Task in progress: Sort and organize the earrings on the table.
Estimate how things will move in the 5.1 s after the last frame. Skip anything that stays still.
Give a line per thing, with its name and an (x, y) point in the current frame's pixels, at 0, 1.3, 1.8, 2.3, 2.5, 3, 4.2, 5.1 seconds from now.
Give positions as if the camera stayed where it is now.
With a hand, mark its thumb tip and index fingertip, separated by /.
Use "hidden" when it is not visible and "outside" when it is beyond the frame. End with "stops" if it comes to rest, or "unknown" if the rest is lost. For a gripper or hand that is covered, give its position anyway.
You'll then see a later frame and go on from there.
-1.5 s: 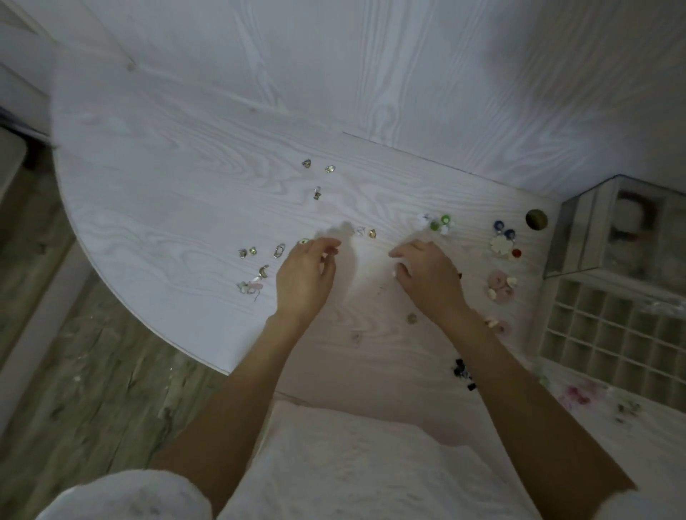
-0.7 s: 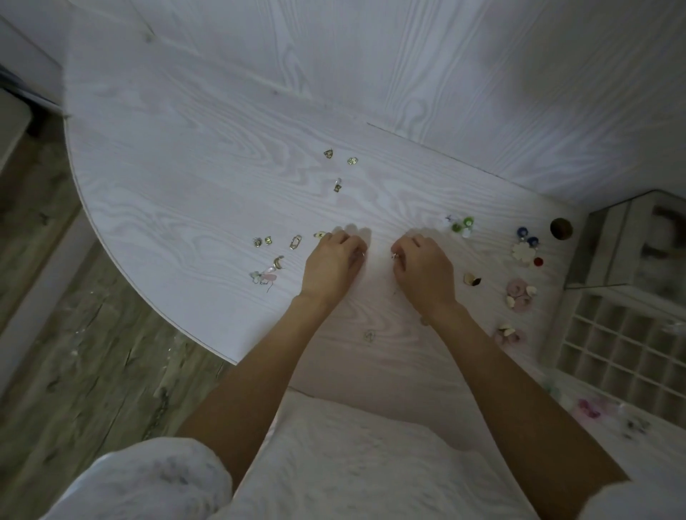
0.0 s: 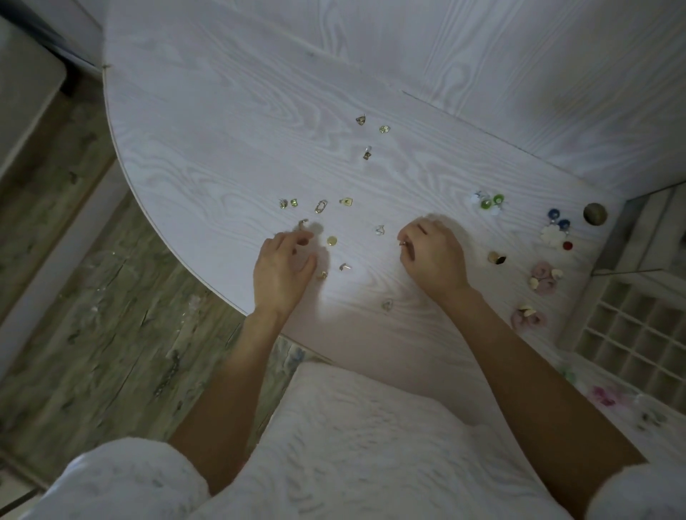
dark gem gold earring: (367, 153) (367, 153) (367, 153) (367, 153) (367, 153) (367, 153) (367, 153) (429, 325)
dark gem gold earring: (345, 266) (345, 266) (345, 266) (345, 266) (345, 266) (429, 267) (416, 261) (474, 337)
silver openwork earring: (379, 229) (435, 287) (483, 275) (483, 282) stops
silver openwork earring: (387, 306) (484, 305) (486, 296) (489, 288) hidden hidden (486, 292) (486, 292)
left hand: (312, 256)/(308, 239) (446, 291)/(451, 280) (466, 282)/(474, 265) (459, 288)/(470, 276) (396, 271)/(407, 258) (327, 255)/(328, 236) (365, 168)/(359, 147) (429, 329)/(432, 323)
right hand: (410, 246)/(405, 241) (490, 306)/(492, 305) (504, 295)/(506, 292) (492, 289)/(495, 283) (473, 288)/(469, 277) (435, 266)/(428, 266) (420, 261)/(419, 260) (471, 347)/(476, 345)

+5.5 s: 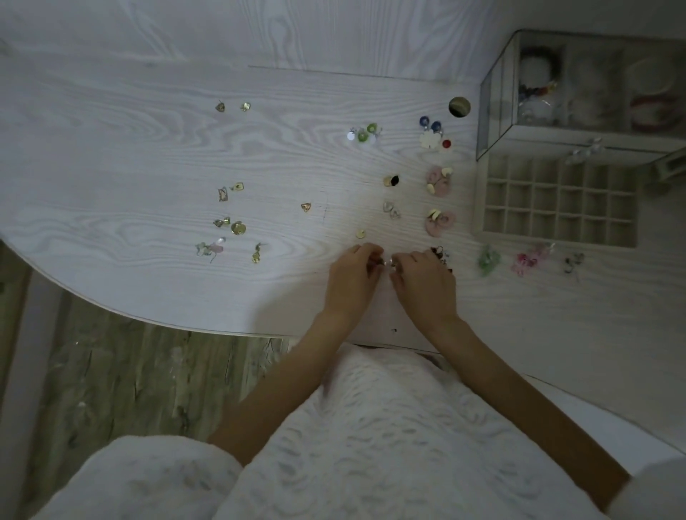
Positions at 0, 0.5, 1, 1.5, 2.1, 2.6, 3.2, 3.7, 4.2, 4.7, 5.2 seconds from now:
gold heart earring: (305, 207) (305, 207) (305, 207) (305, 207) (305, 207) (305, 207) (305, 207) (305, 207) (305, 207) (305, 204) (309, 224)
gold disc earring: (238, 227) (238, 227) (238, 227) (235, 231) (241, 225) hidden hidden (342, 221) (357, 223) hidden hidden
gold disc earring: (361, 234) (361, 234) (320, 233) hidden hidden hidden hidden (369, 225) (363, 224) hidden hidden
left hand: (380, 266)/(381, 252) (290, 259)/(301, 252) (223, 243)/(221, 234) (234, 228)/(230, 230) (236, 226)/(233, 226) (238, 223)/(234, 227) (290, 217)/(292, 213) (339, 225)/(336, 211) (347, 224)/(351, 215) (253, 255)/(238, 243) (207, 215)/(200, 204)
right hand: (397, 282)/(398, 272) (380, 242)/(378, 233) (325, 228)/(327, 231) (323, 229)/(325, 230) (326, 230)/(325, 231) (326, 232)/(330, 232) (343, 223)/(347, 226) (373, 224)/(375, 219) (364, 221)/(364, 216) (308, 207)/(304, 202) (313, 221)/(312, 222)

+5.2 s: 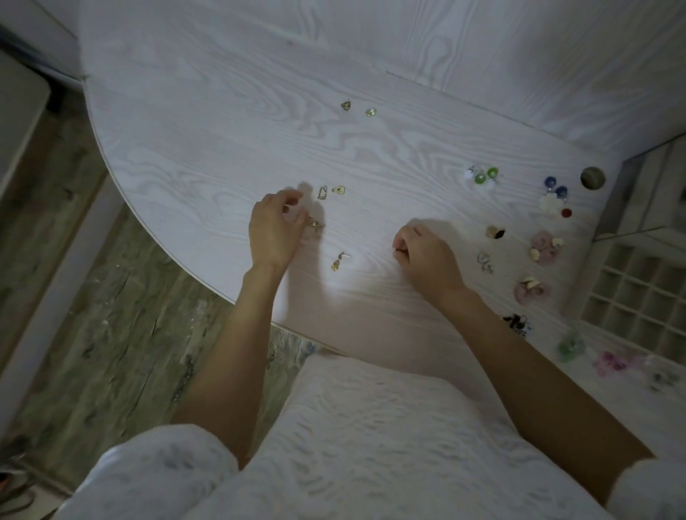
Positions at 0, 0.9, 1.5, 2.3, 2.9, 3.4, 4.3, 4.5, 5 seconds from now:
gold heart earring: (345, 105) (345, 105) (388, 148) (449, 209) (462, 218) stops
gold heart earring: (397, 249) hidden hidden (478, 219) (465, 225) stops
small gold stud earring: (371, 111) (371, 111) (371, 111) (371, 111) (371, 111) (371, 111) (358, 218) (359, 232) (361, 265)
left hand: (304, 210)/(299, 197) (338, 122)/(336, 106) (359, 171)/(363, 168) (442, 216)/(445, 202) (444, 219)/(459, 203) (306, 210)/(302, 188) (323, 228)/(318, 226) (319, 233)/(320, 225) (303, 290)/(301, 270)
right hand: (402, 248)/(400, 248) (415, 223)/(412, 223) (461, 244)/(460, 244) (489, 217)/(487, 214) (470, 225)/(480, 212) (403, 145)/(386, 129) (364, 223)/(352, 211) (362, 225)/(358, 223) (371, 272)/(360, 262)

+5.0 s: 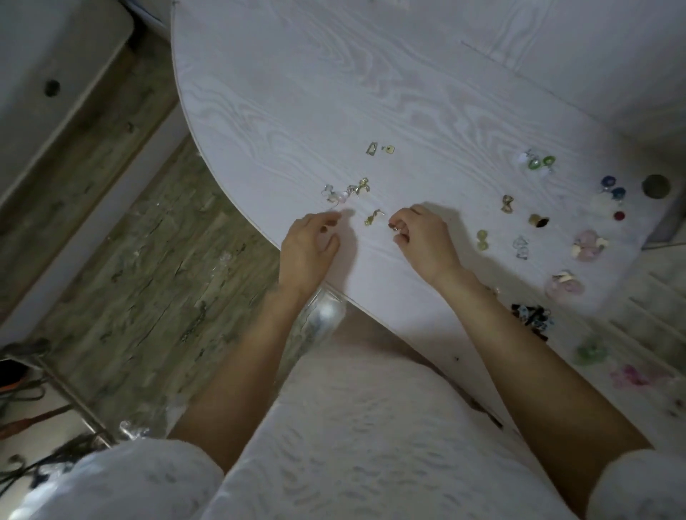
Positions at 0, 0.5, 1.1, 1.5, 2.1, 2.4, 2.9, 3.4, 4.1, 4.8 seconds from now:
small gold stud earring: (393, 226) (392, 224) (396, 228) hidden hidden hidden (472, 322) (453, 291) hidden hidden
small gold stud earring: (369, 220) (371, 216) (359, 223) (358, 224) (395, 253) (414, 268) (447, 293) (449, 289) hidden hidden
left hand: (334, 235)/(336, 215) (372, 221)/(369, 212) (360, 226)/(357, 218) (354, 225)/(354, 224) (401, 250)/(407, 247) (438, 269)/(446, 270) (429, 289)/(454, 282) (444, 288)/(454, 282) (331, 200)/(329, 178) (319, 204)/(327, 194)
right hand: (402, 234)/(393, 223) (393, 229)/(393, 215) (403, 226)/(401, 225) (404, 221)/(402, 225) (465, 262)/(462, 266) (471, 298)/(481, 294) (483, 331)/(492, 320) (450, 295)/(457, 281) (376, 198)/(370, 180) (360, 197)/(356, 188)

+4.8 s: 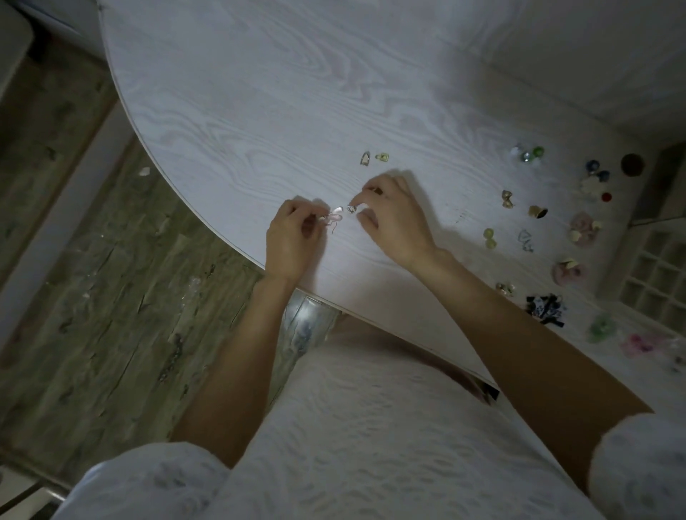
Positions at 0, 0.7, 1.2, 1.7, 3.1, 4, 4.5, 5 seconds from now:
gold rectangular earring: (366, 159) (366, 159) (366, 159) (366, 159) (366, 159) (388, 182) (430, 246) (454, 258)
curved gold earring: (382, 211) (382, 211) (382, 211) hidden hidden (423, 218) (467, 255) (459, 259)
pale green dangling earring: (325, 221) (316, 222) (311, 227) (450, 210) (466, 198) stops
pale pink dangling earring: (336, 215) (327, 219) (341, 248) (473, 211) stops
left hand: (319, 225)/(326, 213) (311, 224)/(307, 222) (320, 224)/(311, 226) (442, 211)/(448, 206) (433, 203)/(443, 191) (394, 187)/(387, 178) (431, 249)/(440, 229) (450, 262)/(460, 249)
right hand: (364, 213)/(358, 203) (336, 225)/(336, 218) (361, 258)/(352, 255) (483, 209)/(481, 209) (486, 206)/(483, 188) (429, 215)/(424, 217) (482, 244)/(480, 249) (468, 261)/(464, 254)

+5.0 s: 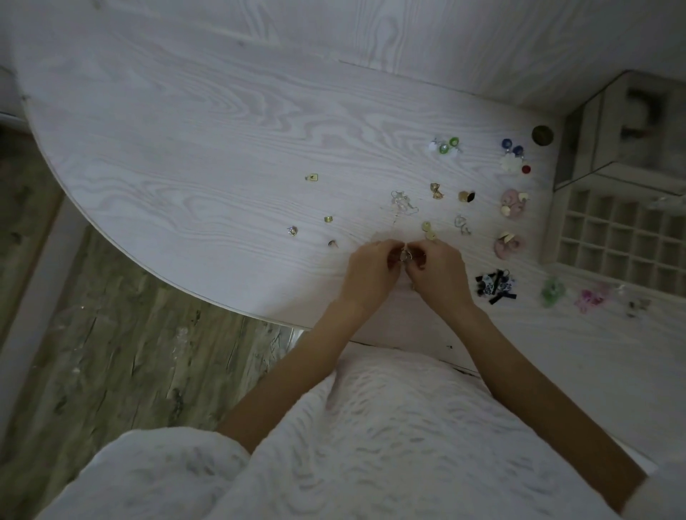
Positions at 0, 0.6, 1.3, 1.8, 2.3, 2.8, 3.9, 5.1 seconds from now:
small crescent earring: (332, 243) (332, 243) (332, 243) (332, 243) (332, 243) (332, 243) (332, 243) (378, 242)
gold padlock earring: (312, 177) (312, 177) (311, 177) (339, 206) (367, 235) (396, 264) hidden (371, 285)
small gem stud earring: (293, 231) (293, 231) (294, 232) (301, 246) (309, 261) (374, 273) hidden (369, 282)
small yellow-gold earring: (328, 219) (328, 219) (328, 219) (328, 219) (328, 219) (328, 219) (328, 219) (370, 240)
left hand: (395, 261)/(402, 246) (290, 234)/(281, 221) (293, 239)/(296, 225) (287, 240)/(293, 229) (305, 266)/(307, 258) (373, 278)/(370, 268) (314, 217)/(324, 194) (367, 244)/(370, 226)
right hand: (411, 256)/(407, 250) (351, 225)/(340, 214) (324, 182)/(317, 173) (313, 192)/(312, 197) (358, 224)/(355, 224) (401, 266)/(403, 262) (342, 249)/(336, 234) (391, 246)/(382, 226)

